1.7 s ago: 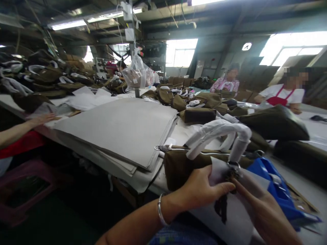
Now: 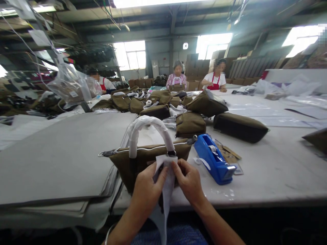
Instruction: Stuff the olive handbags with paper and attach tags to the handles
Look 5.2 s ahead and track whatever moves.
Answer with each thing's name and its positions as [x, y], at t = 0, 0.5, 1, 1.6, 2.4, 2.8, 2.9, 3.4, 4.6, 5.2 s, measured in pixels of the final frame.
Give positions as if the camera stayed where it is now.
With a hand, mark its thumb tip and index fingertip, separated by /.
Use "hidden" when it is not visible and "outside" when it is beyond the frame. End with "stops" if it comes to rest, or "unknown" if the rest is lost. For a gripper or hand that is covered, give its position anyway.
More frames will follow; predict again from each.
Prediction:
white tissue wrapping sheet: [167, 187] [163, 187] [165, 190] [165, 196] [163, 195] [162, 193] [162, 193] [162, 193] [162, 189] [161, 190]
left hand: [166, 168]/[168, 165] [163, 169]/[165, 167] [164, 175]/[165, 170] [154, 169]/[160, 171] [169, 175]/[169, 172] [169, 174]/[169, 170] [169, 173]/[169, 170] [170, 172]/[169, 170] [170, 170]/[169, 168] [170, 172]/[168, 173]
right hand: [173, 164]/[175, 175] [169, 165]/[173, 177] [167, 167]/[171, 175] [169, 164]/[169, 170] [166, 164]/[166, 171] [224, 157]/[223, 156] [223, 158]/[222, 160] [238, 162]/[236, 161] [176, 170]/[179, 177] [164, 159]/[175, 170]

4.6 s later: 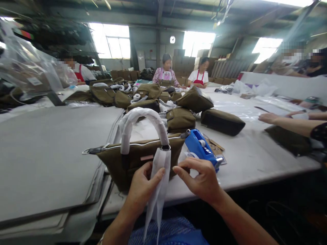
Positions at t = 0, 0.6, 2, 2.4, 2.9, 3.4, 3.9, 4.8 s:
white tissue wrapping sheet: [159, 189] [157, 190] [158, 190] [159, 188] [158, 182] [157, 187] [152, 183] [153, 181]
left hand: [167, 168]/[165, 166] [166, 170]/[164, 170] [166, 170]/[167, 166] [167, 167]/[165, 166] [166, 165]/[163, 164] [156, 184]/[157, 184] [153, 187]/[152, 186] [153, 186]/[152, 186]
right hand: [174, 168]/[177, 175] [160, 157]/[171, 167] [166, 164]/[169, 160] [165, 185]/[164, 184] [156, 206]/[155, 200] [154, 198]/[152, 200] [211, 150]/[210, 150] [221, 166]/[221, 167]

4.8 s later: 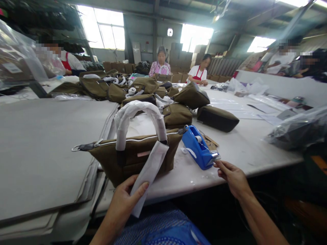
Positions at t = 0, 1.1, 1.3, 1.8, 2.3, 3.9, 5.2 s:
olive handbag with white-wrapped handles: [137, 157] [136, 162] [138, 161] [137, 160] [137, 158] [142, 158] [138, 170]
white tissue wrapping sheet: [149, 177] [149, 173] [150, 177] [149, 175] [155, 179] [163, 183] [163, 183]
left hand: [149, 182]/[148, 182] [147, 183]/[145, 176] [146, 188]/[145, 177] [147, 183]/[144, 175] [157, 188]/[150, 172] [116, 177]/[123, 175] [135, 127]/[127, 140]
right hand: [216, 161]/[216, 162] [145, 181]/[148, 190] [146, 181]/[147, 185] [156, 176]/[163, 187] [147, 182]/[149, 170] [204, 136]/[203, 137] [162, 130]/[159, 137]

